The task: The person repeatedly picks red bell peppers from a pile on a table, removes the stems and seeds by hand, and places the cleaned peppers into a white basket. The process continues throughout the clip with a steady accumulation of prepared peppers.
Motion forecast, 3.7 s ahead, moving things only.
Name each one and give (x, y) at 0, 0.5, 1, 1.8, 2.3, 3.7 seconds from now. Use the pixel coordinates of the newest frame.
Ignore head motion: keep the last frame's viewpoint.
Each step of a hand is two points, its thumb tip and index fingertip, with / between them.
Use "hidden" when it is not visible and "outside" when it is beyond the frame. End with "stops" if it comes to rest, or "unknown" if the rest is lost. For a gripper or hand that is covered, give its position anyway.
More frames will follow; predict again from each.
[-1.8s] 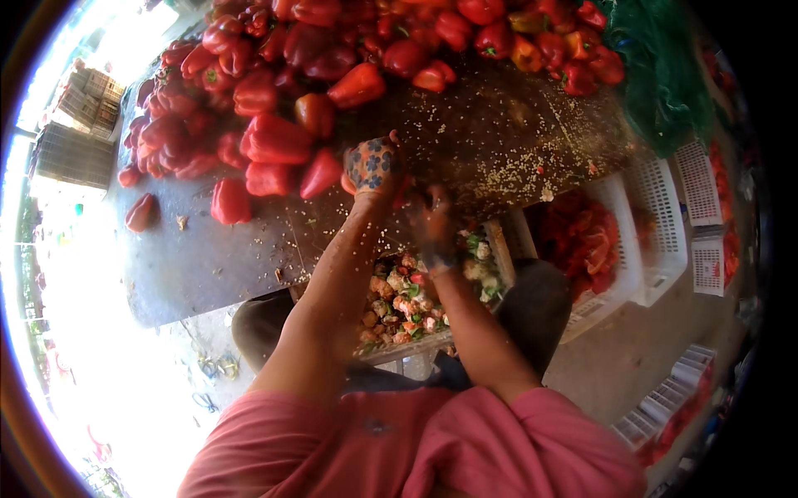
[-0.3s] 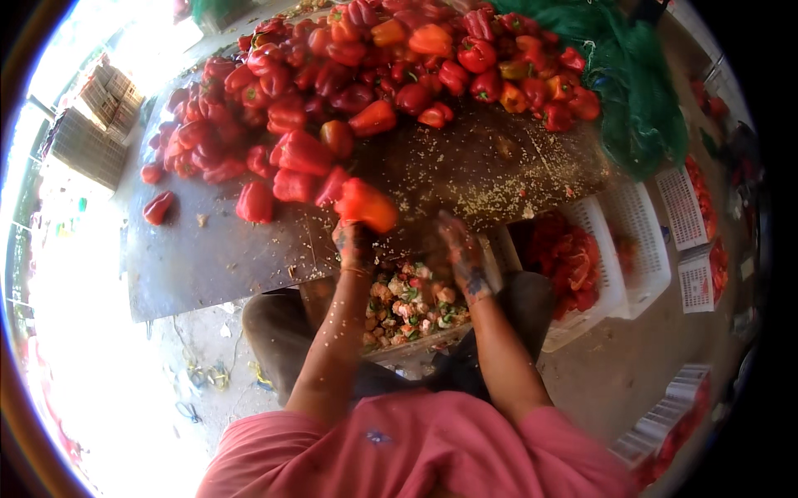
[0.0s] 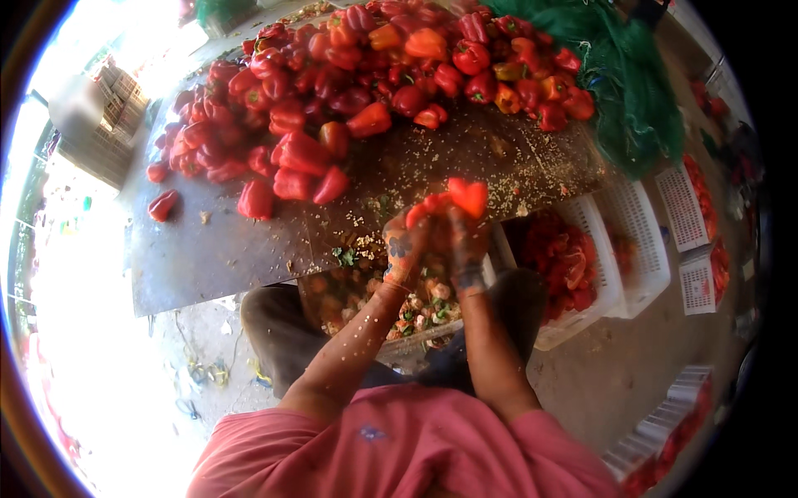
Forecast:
red-orange bell pepper: (449, 202) (595, 230) hidden hidden hidden hidden
slim red bell pepper: (330, 186) (330, 186) (330, 186) (380, 210) (408, 217) hidden
large red bell pepper: (301, 152) (301, 152) (301, 152) (301, 152) (301, 152) (385, 224)
left hand: (426, 218)/(425, 211) (556, 210)/(561, 205) (398, 172)/(389, 149) (382, 181)/(382, 195) (395, 195)/(405, 200) (397, 203)/(387, 194)
right hand: (446, 209)/(451, 192) (589, 232)/(620, 215) (588, 238)/(600, 223) (397, 217)/(397, 225) (424, 238)/(416, 240) (410, 227)/(412, 222)

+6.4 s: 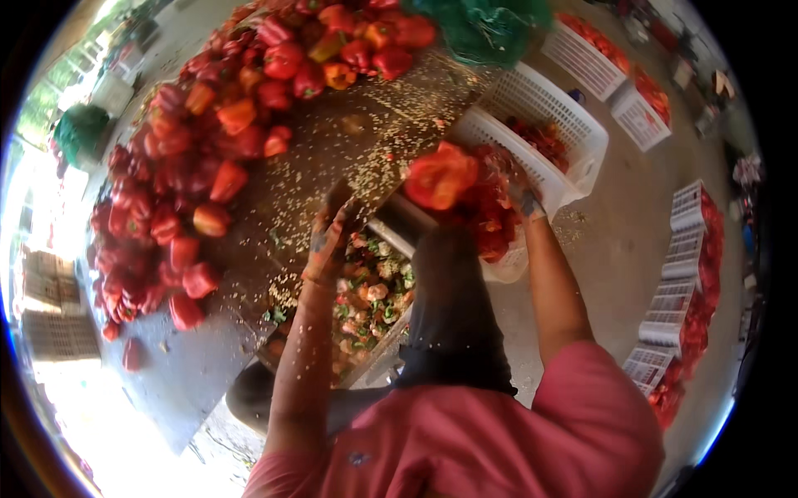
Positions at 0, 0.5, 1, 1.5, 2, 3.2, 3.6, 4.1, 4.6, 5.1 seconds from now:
blocky red bell pepper: (186, 310) (186, 310) (185, 315) (280, 271) (284, 284) (266, 279) (282, 291) (474, 199) hidden hidden
squat red bell pepper: (199, 279) (199, 279) (199, 279) (199, 279) (199, 279) (199, 279) (199, 279) (199, 279) (261, 285) (259, 282)
left hand: (341, 217)/(344, 186) (300, 309)/(304, 301) (194, 318)/(175, 314) (296, 286)/(277, 252) (252, 276)/(244, 281) (235, 255)/(244, 258) (237, 283)/(246, 283) (231, 239)/(211, 232) (230, 287)/(226, 286) (220, 266)/(227, 278)
right hand: (528, 157)/(510, 148) (440, 165)/(446, 155) (473, 178)/(474, 166) (376, 208)/(367, 190) (295, 267)/(283, 259) (294, 226)/(291, 220) (299, 303)/(285, 285) (510, 164)/(509, 141) (272, 300)/(269, 286) (259, 286)/(259, 287)

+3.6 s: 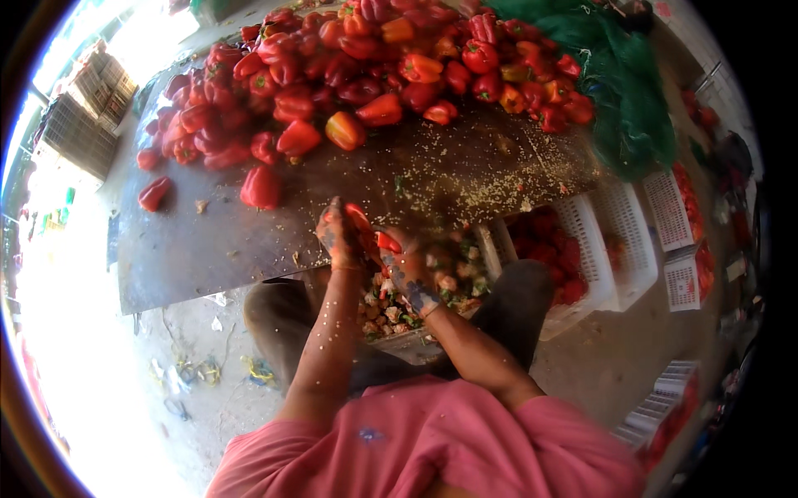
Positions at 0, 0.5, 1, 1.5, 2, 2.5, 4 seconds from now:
blocky red bell pepper: (370, 233) (554, 258) hidden hidden hidden hidden hidden
squat red bell pepper: (261, 188) (261, 188) (333, 217) (329, 214) (338, 206) (385, 221) hidden
tapered red bell pepper: (298, 138) (298, 138) (298, 138) (298, 138) (298, 138) (298, 138) (353, 210)
left hand: (338, 200)/(345, 205) (361, 160)/(346, 141) (322, 199)/(313, 196) (319, 175)/(315, 189) (327, 163)/(323, 178) (358, 194)/(362, 193) (358, 180)/(353, 186)
right hand: (384, 252)/(382, 230) (596, 248)/(603, 232) (349, 235)/(352, 222) (340, 216)/(338, 217) (345, 223)/(351, 226) (392, 229)/(395, 214) (375, 216)/(372, 211)

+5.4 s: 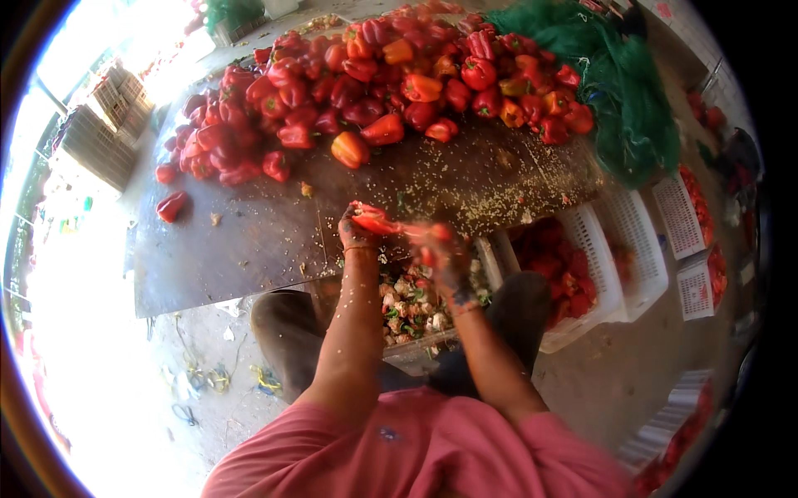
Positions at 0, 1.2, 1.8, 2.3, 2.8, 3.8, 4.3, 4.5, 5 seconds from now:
yellow-orange bell pepper: (349, 149) (364, 213) (407, 230) (367, 226) (565, 215) hidden hidden hidden hidden
long red bell pepper: (384, 129) (384, 129) (384, 129) (384, 129) (384, 129) (391, 207) (392, 209) (401, 205) (387, 224)
left hand: (354, 201)/(359, 201) (367, 193)/(364, 200) (391, 202)/(394, 206) (326, 199)/(339, 201) (523, 183)/(528, 167) (396, 184)/(388, 195) (392, 176)/(386, 194) (390, 179)/(394, 183) (348, 212)/(351, 207)
right hand: (439, 234)/(436, 227) (393, 235)/(394, 231) (412, 235)/(410, 229) (395, 244)/(390, 233) (584, 236)/(570, 221) (412, 230)/(413, 232) (458, 204)/(457, 197) (422, 229)/(424, 210) (420, 228)/(416, 224)

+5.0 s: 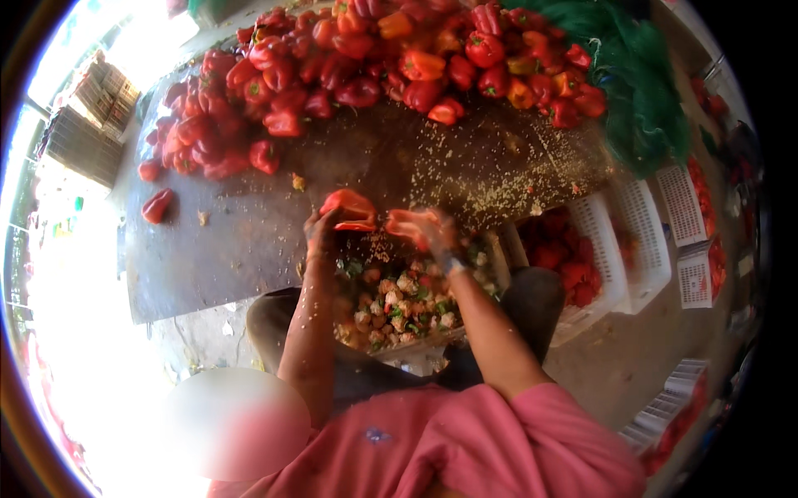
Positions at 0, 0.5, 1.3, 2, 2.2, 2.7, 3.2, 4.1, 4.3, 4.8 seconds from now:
long red bell pepper: (378, 218) (579, 245) hidden hidden hidden hidden hidden hidden hidden hidden
dark red bell pepper: (421, 95) (421, 95) (382, 230) (382, 186) (369, 194) (378, 206) (391, 213) hidden hidden hidden
small red bell pepper: (445, 112) (445, 112) (445, 112) (445, 112) (445, 112) (445, 112) (445, 112) (451, 128) (434, 158) (401, 264)
left hand: (335, 205)/(338, 199) (467, 143)/(459, 120) (388, 216)/(387, 195) (389, 146)/(383, 159) (370, 147)/(365, 143) (382, 202)/(383, 198) (402, 218)/(402, 209) (489, 154)/(489, 129) (449, 157)/(441, 144) (400, 253)/(389, 252)
right hand: (414, 218)/(409, 212) (608, 246)/(610, 237) (393, 229)/(392, 216) (400, 210)/(400, 209) (405, 200)/(402, 203) (410, 225)/(400, 212) (415, 234)/(399, 229) (431, 257)/(433, 250) (436, 242)/(440, 227) (392, 284)/(391, 251)

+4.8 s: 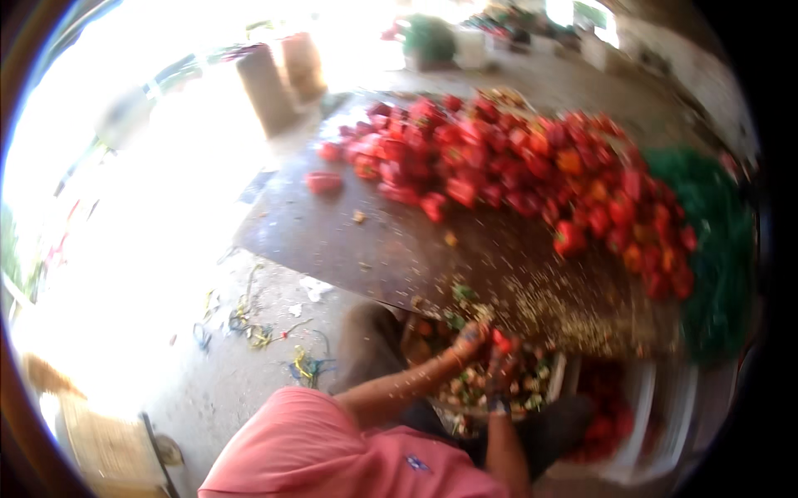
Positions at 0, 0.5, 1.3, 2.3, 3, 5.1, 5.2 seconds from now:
small red bell pepper: (501, 340) (495, 349) (573, 360) hidden hidden hidden hidden
bright orange-red bell pepper: (570, 238) (570, 238) (570, 238) (543, 282) (504, 293) (479, 292) (492, 294)
left hand: (498, 338)/(490, 334) (487, 355)/(490, 340) (520, 343)/(528, 325) (547, 293)/(539, 267) (525, 297)/(527, 285) (444, 273)/(450, 270) (450, 272)/(456, 270)
right hand: (485, 350)/(499, 328) (474, 358)/(487, 339) (581, 346)/(593, 334) (538, 313)/(545, 306) (513, 311)/(522, 310) (516, 302)/(522, 297) (532, 306)/(538, 301)

